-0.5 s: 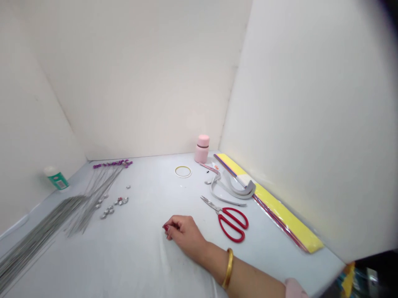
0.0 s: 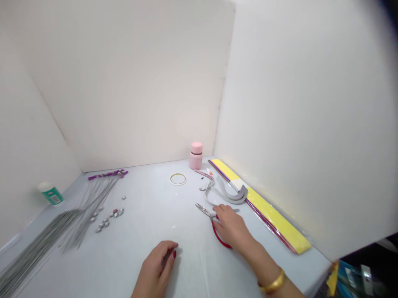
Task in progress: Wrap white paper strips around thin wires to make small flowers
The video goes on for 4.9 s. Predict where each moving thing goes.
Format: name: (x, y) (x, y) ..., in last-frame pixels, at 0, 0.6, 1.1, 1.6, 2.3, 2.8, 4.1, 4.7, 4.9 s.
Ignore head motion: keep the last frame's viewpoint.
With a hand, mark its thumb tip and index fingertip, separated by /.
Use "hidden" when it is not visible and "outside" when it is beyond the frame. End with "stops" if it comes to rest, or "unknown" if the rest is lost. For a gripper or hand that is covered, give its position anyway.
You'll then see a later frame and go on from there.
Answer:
red-handled scissors: (215, 222) (209, 240) (213, 240) (214, 239) (240, 227) (242, 226) (243, 225) (232, 214) (233, 213)
white paper strip: (210, 201) (210, 201) (210, 201) (210, 201) (210, 201) (210, 201) (210, 201) (210, 201) (218, 199)
small folded silvery paper bud: hidden (175, 232) hidden hidden (176, 230) (175, 220) hidden hidden hidden
left hand: (176, 253)/(180, 248) (172, 233)/(175, 228) (195, 232)/(197, 240) (188, 218)/(190, 229) (178, 224)/(181, 219) (175, 212)/(178, 208) (186, 203)/(181, 192) (207, 209)/(204, 196) (221, 210)/(218, 197)
right hand: (214, 221)/(210, 216) (225, 249)/(207, 223) (227, 236)/(206, 224) (229, 239)/(207, 222) (250, 232)/(235, 210) (249, 233)/(239, 213) (244, 228)/(242, 213) (236, 221)/(230, 206) (236, 215)/(230, 201)

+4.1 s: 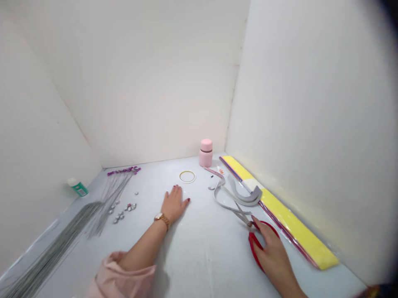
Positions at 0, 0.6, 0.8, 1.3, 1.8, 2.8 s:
red-handled scissors: (254, 230) (243, 218) (244, 216) (244, 213) (233, 224) (226, 224)
white paper strip: (224, 206) (224, 206) (228, 200) (231, 198) stops
left hand: (193, 204)/(188, 192) (215, 211)/(212, 197) (230, 213)/(227, 198) (208, 259)/(209, 234) outside outside
right hand: (255, 234)/(253, 218) (246, 226)/(240, 209) (246, 220)/(240, 204) (243, 219)/(241, 203) (234, 228)/(232, 210) (230, 230)/(225, 216)

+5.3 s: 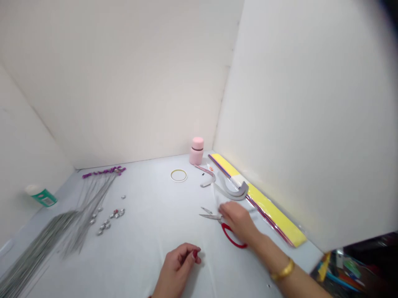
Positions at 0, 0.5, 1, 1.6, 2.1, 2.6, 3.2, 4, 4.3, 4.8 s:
white paper strip: (220, 203) (189, 223) (170, 246) (168, 260) (171, 246) (180, 233) (177, 242) (133, 251) (146, 246) (158, 242)
white paper strip: hidden hidden hidden hidden hidden hidden (175, 226) (201, 197) (216, 185) (208, 192)
left hand: (197, 250)/(201, 254) (175, 230)/(182, 226) (159, 224)/(161, 226) (160, 229)/(164, 226) (159, 225)/(167, 225) (165, 224)/(172, 226) (165, 224)/(169, 232) (132, 219)/(127, 230) (139, 220)/(140, 220) (149, 221)/(150, 219)
right hand: (224, 208)/(223, 212) (184, 215)/(180, 226) (190, 211)/(189, 220) (204, 213)/(202, 212) (164, 249)/(168, 231) (169, 238)/(168, 236) (174, 228)/(172, 233) (207, 197)/(209, 207) (218, 193)/(217, 194) (216, 196)/(214, 189)

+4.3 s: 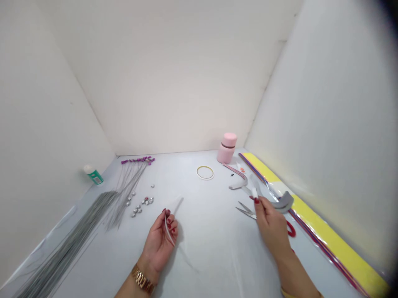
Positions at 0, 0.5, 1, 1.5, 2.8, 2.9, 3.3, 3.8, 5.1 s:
white paper strip: (170, 235) (180, 237) (178, 230) (199, 210) (198, 237) (198, 238) (191, 243) (192, 248) (154, 241)
white paper strip: (254, 192) (241, 197) (246, 208) stops
left hand: (167, 212)/(167, 213) (176, 216)/(178, 215) (174, 216)/(176, 212) (176, 228)/(179, 228) (194, 235)/(201, 237) (195, 235)/(200, 236) (202, 243)/(206, 236) (206, 247)/(205, 248) (188, 229)/(194, 229)
right hand: (255, 201)/(251, 201) (250, 203)/(246, 194) (188, 249)/(185, 252) (202, 227)/(202, 236) (208, 219)/(210, 232) (207, 222)/(211, 235) (198, 241)/(203, 244) (207, 249)/(223, 280) (200, 242)/(193, 230)

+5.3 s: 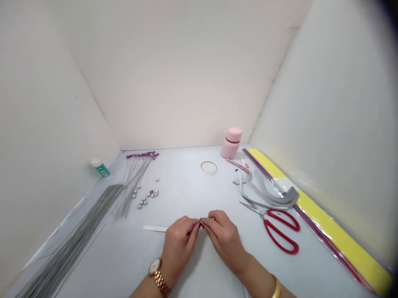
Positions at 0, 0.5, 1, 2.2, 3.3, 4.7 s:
white paper strip: (160, 229) (159, 244) (201, 220) (200, 216) (192, 218) (206, 238)
small folded silvery paper bud: hidden hidden hidden (205, 219) (183, 208) (202, 224)
left hand: (196, 226)/(202, 224) (191, 222)/(198, 214) (191, 223)/(199, 221) (202, 225)/(205, 220) (185, 210)/(185, 211) (201, 226)/(206, 225)
right hand: (209, 225)/(201, 221) (208, 222)/(202, 222) (211, 218)/(208, 217) (206, 218)/(208, 220) (204, 230)/(197, 225) (202, 222)/(208, 225)

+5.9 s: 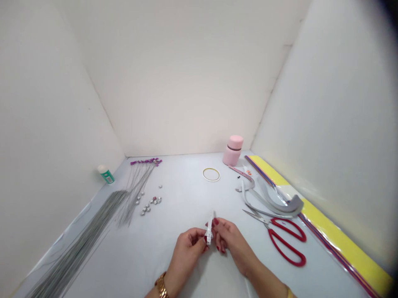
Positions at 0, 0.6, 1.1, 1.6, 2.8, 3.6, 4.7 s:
white paper strip: (210, 229) (215, 229) (214, 218) (214, 224) (213, 219) (212, 219) (217, 216)
left hand: (208, 239)/(212, 239) (210, 242)/(215, 255) (207, 239)/(211, 251) (205, 235)/(208, 252) (205, 232)/(209, 245) (208, 236)/(214, 253) (211, 234)/(210, 245)
right hand: (215, 218)/(212, 228) (216, 218)/(216, 226) (208, 226)/(212, 234) (208, 227)/(209, 234) (209, 224)/(212, 235) (212, 222)/(213, 236) (211, 222)/(214, 236)

